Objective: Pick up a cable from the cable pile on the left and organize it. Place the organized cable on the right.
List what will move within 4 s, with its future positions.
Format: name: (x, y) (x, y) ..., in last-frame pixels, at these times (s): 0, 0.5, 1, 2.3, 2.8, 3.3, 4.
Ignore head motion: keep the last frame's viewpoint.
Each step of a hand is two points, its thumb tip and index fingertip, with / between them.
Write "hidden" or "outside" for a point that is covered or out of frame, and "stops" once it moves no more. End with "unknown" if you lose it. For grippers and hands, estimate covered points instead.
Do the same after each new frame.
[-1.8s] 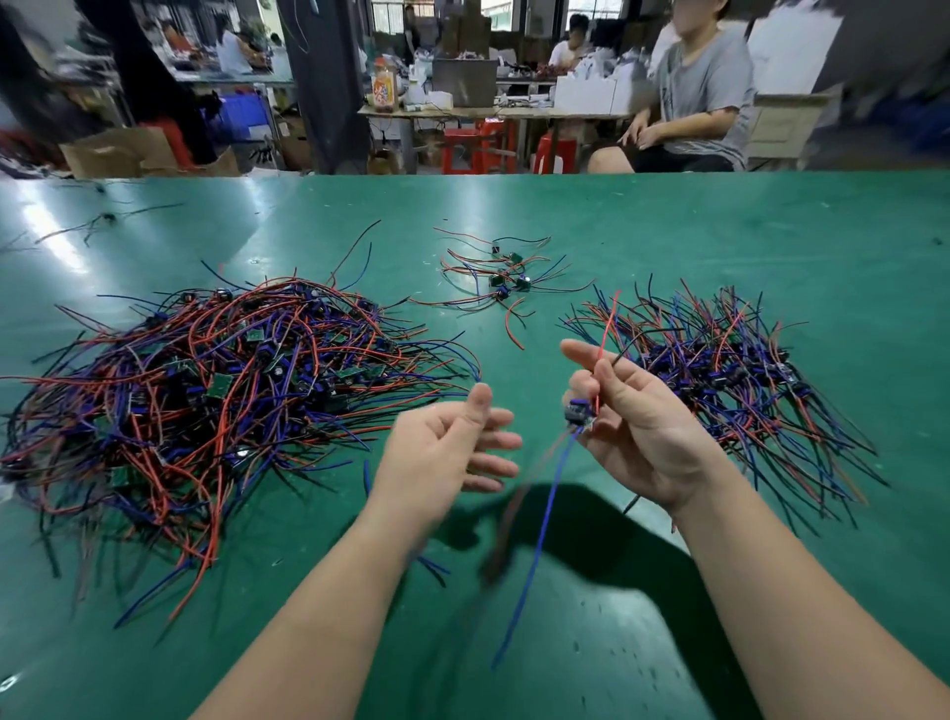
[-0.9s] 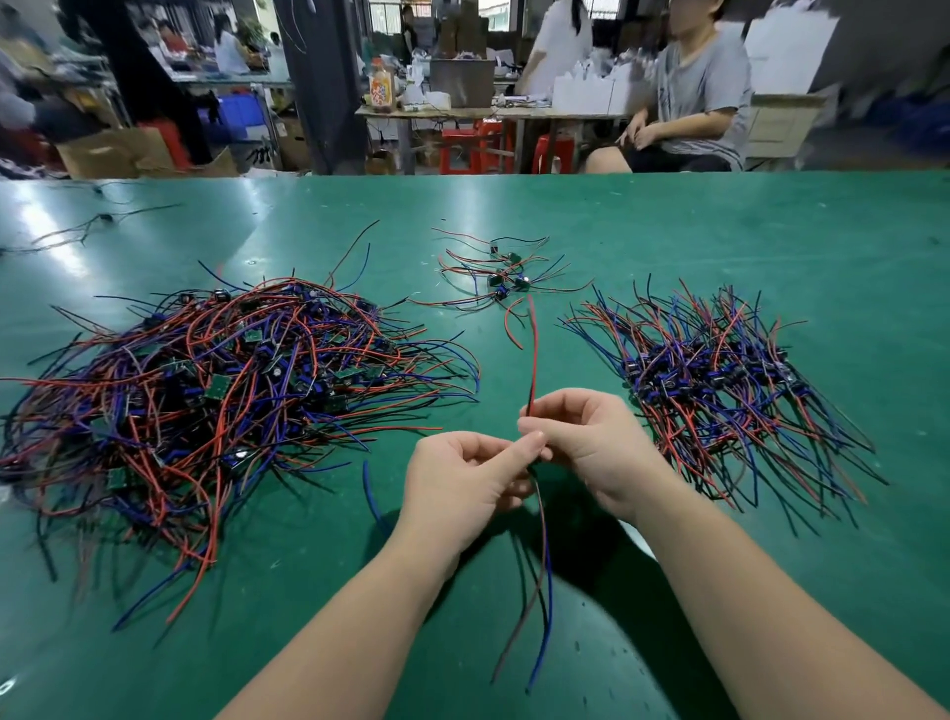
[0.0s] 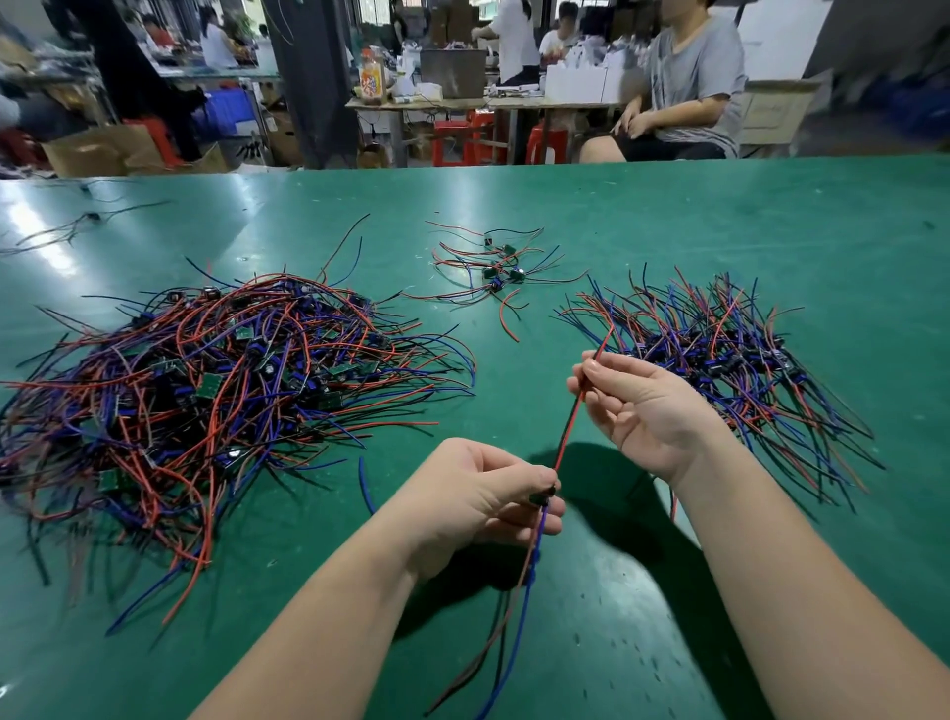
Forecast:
small circuit board with red, black and blue wires: (543, 494) (551, 508) (504, 451) (679, 356) hidden hidden hidden
small circuit board with red, black and blue wires: hidden hidden hidden hidden (381, 401) (468, 423) (517, 391)
left hand: (556, 475)/(559, 493) (563, 499)/(561, 513) (511, 433)/(514, 449) (389, 427)/(375, 392) (367, 399)/(387, 382) (490, 392)/(477, 343) (510, 404)/(528, 416)
right hand: (586, 368)/(582, 358) (609, 352)/(608, 364) (593, 360)/(586, 355) (677, 345)/(684, 349) (478, 442)/(465, 446) (491, 387)/(481, 390) (536, 363)/(532, 340)

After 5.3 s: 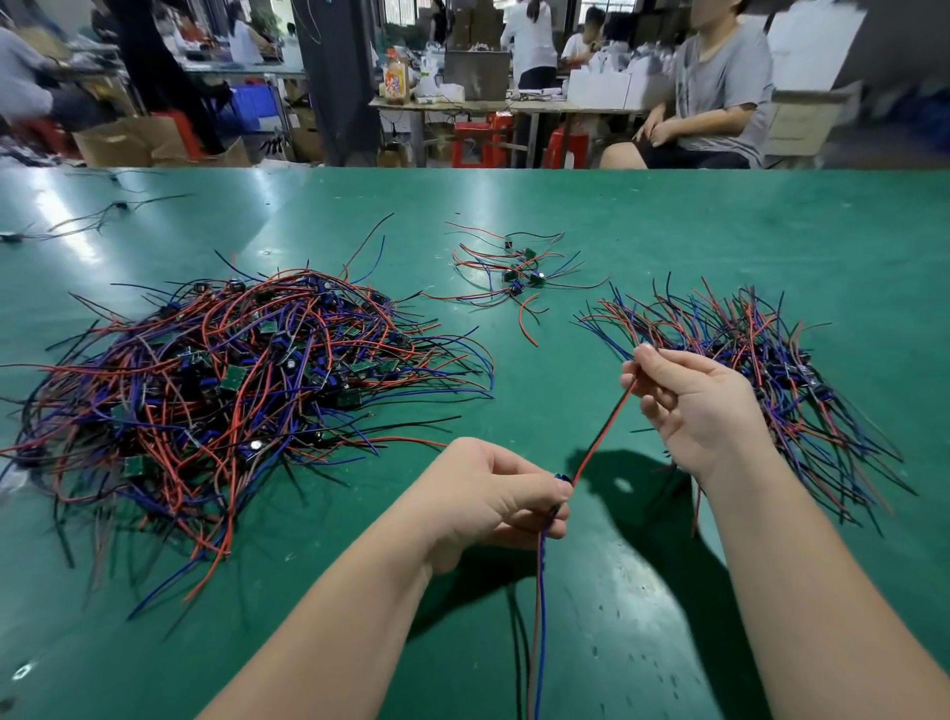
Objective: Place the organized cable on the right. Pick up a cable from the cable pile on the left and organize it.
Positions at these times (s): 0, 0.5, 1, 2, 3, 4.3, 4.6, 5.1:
small circuit board with red, black and blue wires: (561, 487) (510, 381) (533, 395) (548, 464) (578, 517) (780, 392) hidden hidden
small circuit board with red, black and blue wires: hidden hidden hidden hidden hidden hidden (402, 447) (527, 396)
left hand: (572, 493)/(568, 498) (500, 375)/(534, 371) (565, 416)/(529, 405) (561, 448)/(549, 469) (595, 499)/(573, 507) (412, 441)/(427, 428) (419, 431)/(436, 414) (523, 401)/(540, 367)
right hand: (633, 350)/(636, 356) (574, 382)/(558, 387) (553, 383)/(539, 368) (542, 417)/(535, 410) (639, 343)/(621, 350) (784, 389)/(787, 386) (596, 358)/(583, 355) (482, 413)/(481, 414)

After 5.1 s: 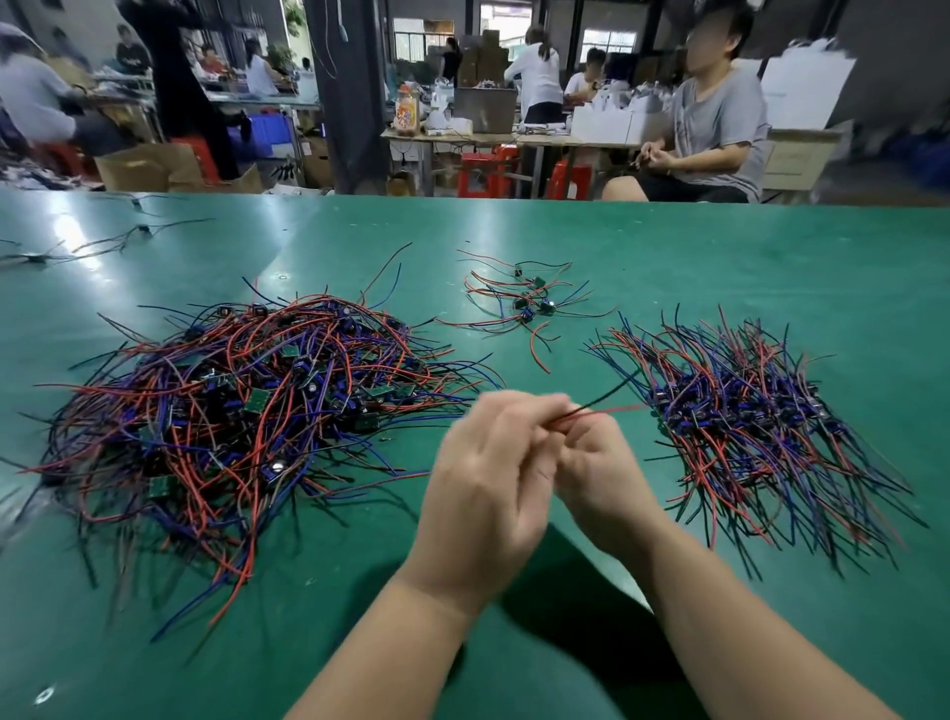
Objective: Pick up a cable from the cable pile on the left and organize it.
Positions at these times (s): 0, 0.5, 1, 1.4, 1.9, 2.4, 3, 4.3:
small circuit board with red, black and blue wires: (546, 425) (533, 439) (556, 436) (550, 451) (561, 486) (579, 517) (540, 433) (581, 489)
left hand: (543, 430)/(560, 397) (553, 451)/(549, 432) (552, 436)/(600, 456) (562, 448)/(561, 462) (574, 467)/(566, 483) (596, 506)/(585, 516) (536, 425)/(566, 435) (585, 500)/(580, 512)
right hand: (501, 440)/(499, 441) (568, 404)/(560, 385) (576, 394)/(576, 394) (566, 410)/(564, 403) (584, 401)/(597, 407) (639, 395)/(656, 398) (580, 433)/(581, 418) (587, 431)/(573, 430)

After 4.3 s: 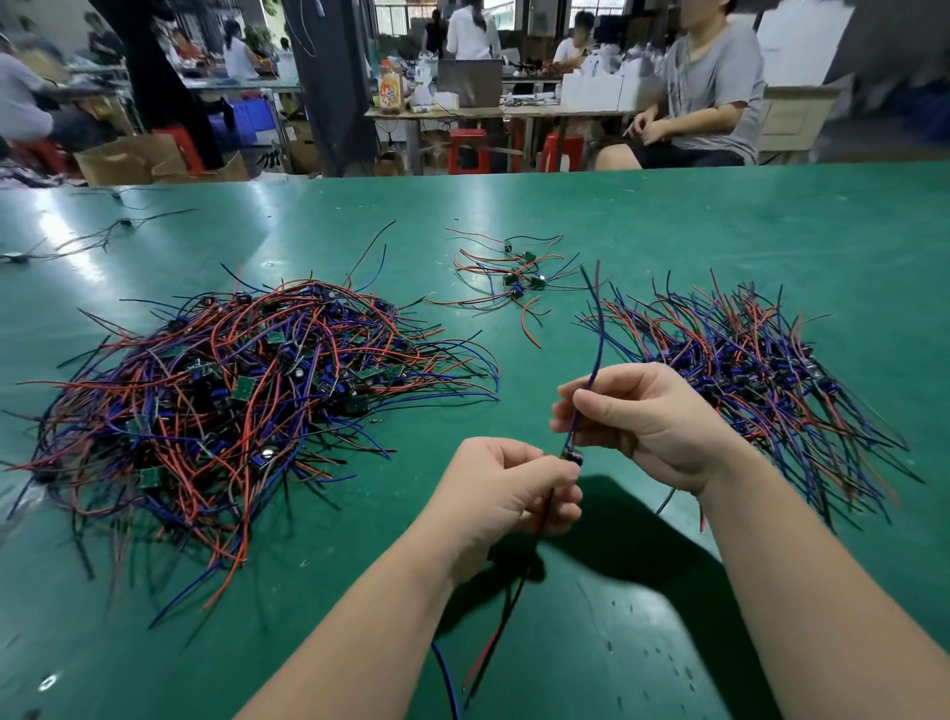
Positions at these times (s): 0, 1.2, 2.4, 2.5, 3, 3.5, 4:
small circuit board with red, black and blue wires: (572, 459) (598, 479) (521, 437) (529, 428) (818, 358) hidden hidden
left hand: (577, 469)/(571, 482) (602, 485)/(600, 499) (531, 431)/(542, 434) (524, 433)/(548, 426) (505, 437)/(529, 422) (371, 437)/(361, 389) (363, 422)/(367, 384)
right hand: (576, 401)/(561, 401) (627, 373)/(625, 372) (517, 424)/(536, 423) (520, 423)/(536, 422) (817, 356)/(812, 347) (644, 359)/(634, 361) (480, 480)/(495, 482)

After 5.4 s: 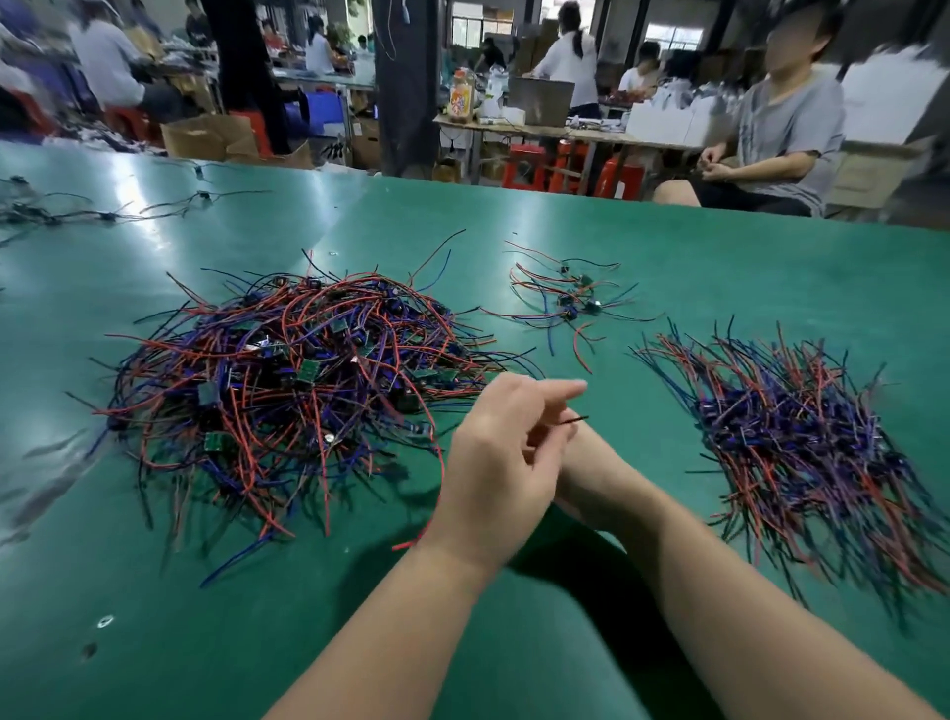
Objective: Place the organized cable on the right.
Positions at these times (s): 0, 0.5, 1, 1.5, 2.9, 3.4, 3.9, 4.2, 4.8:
small circuit board with red and black wires: (534, 439) (573, 408) (614, 433) (586, 417) hidden (593, 308) stops
small circuit board with red, black and blue wires: hidden hidden hidden hidden hidden (387, 446) (391, 381) (508, 356) (538, 373)
left hand: (556, 422)/(573, 377) (562, 419)/(592, 380) (610, 448)/(589, 391) (613, 430)/(619, 430) (596, 457)/(561, 504) unknown
right hand: (494, 456)/(479, 447) (553, 405)/(546, 400) (655, 388)/(639, 379) (625, 404)/(602, 418) (541, 349)/(525, 345) (399, 445)/(394, 439) (513, 311)/(509, 303) (671, 372)/(681, 347) (663, 506)/(662, 510)

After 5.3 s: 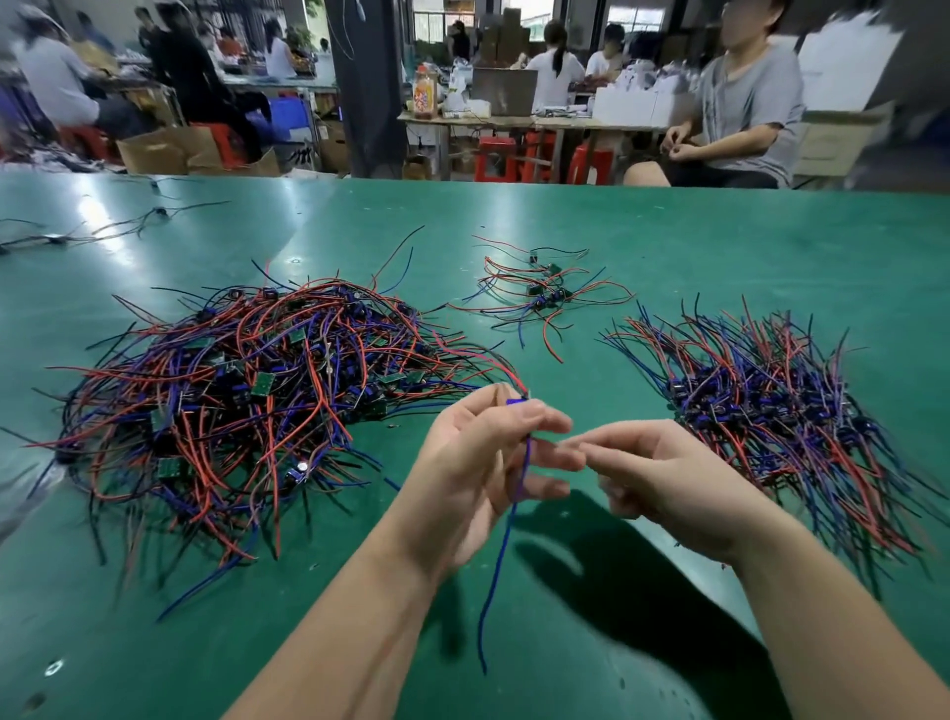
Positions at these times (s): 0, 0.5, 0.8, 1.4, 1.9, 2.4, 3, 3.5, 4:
small circuit board with red, black and blue wires: (518, 405) (570, 469) (579, 494) (584, 461) (577, 414) (584, 480) (596, 508) (589, 511) (556, 431)
left hand: (549, 417)/(539, 427) (586, 457)/(569, 461) (593, 482)/(581, 493) (593, 452)/(593, 455) (607, 451)/(582, 442) (595, 476)/(583, 483) (606, 508)/(595, 521) (600, 507)/(583, 517) (535, 416)/(561, 435)
right hand: (572, 446)/(556, 459) (572, 445)/(566, 428) (606, 400)/(612, 394) (664, 372)/(643, 372) (589, 407)/(583, 402) (574, 447)/(566, 449) (652, 389)/(650, 384) (689, 381)/(676, 394) (552, 438)/(561, 431)

